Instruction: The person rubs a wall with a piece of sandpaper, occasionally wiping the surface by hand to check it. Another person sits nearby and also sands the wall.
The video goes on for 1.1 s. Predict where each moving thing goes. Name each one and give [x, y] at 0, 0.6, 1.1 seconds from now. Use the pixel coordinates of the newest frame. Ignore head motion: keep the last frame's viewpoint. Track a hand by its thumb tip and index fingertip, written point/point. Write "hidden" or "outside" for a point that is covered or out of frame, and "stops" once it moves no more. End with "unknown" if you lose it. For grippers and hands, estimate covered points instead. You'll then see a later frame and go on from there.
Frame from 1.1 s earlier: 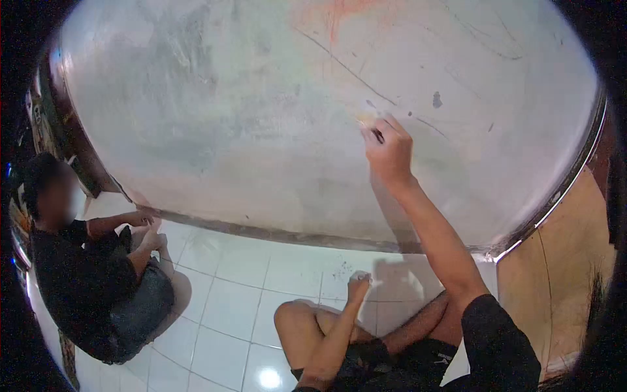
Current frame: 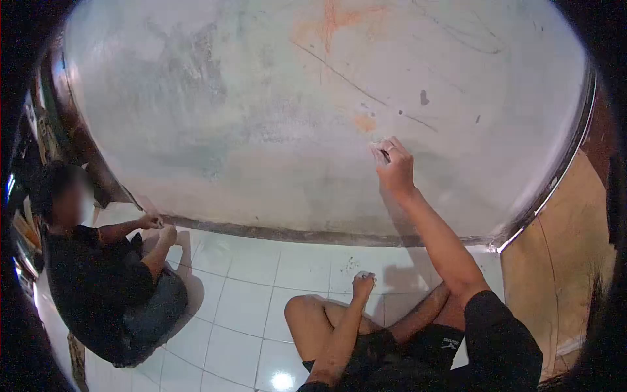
small piece of sandpaper: [379, 147] [387, 259] [385, 286]
left hand: [373, 273]/[374, 275] [374, 272]/[375, 273] [386, 278]/[384, 277]
right hand: [375, 143]/[377, 143] [385, 260]/[388, 257] [385, 274]/[387, 266]

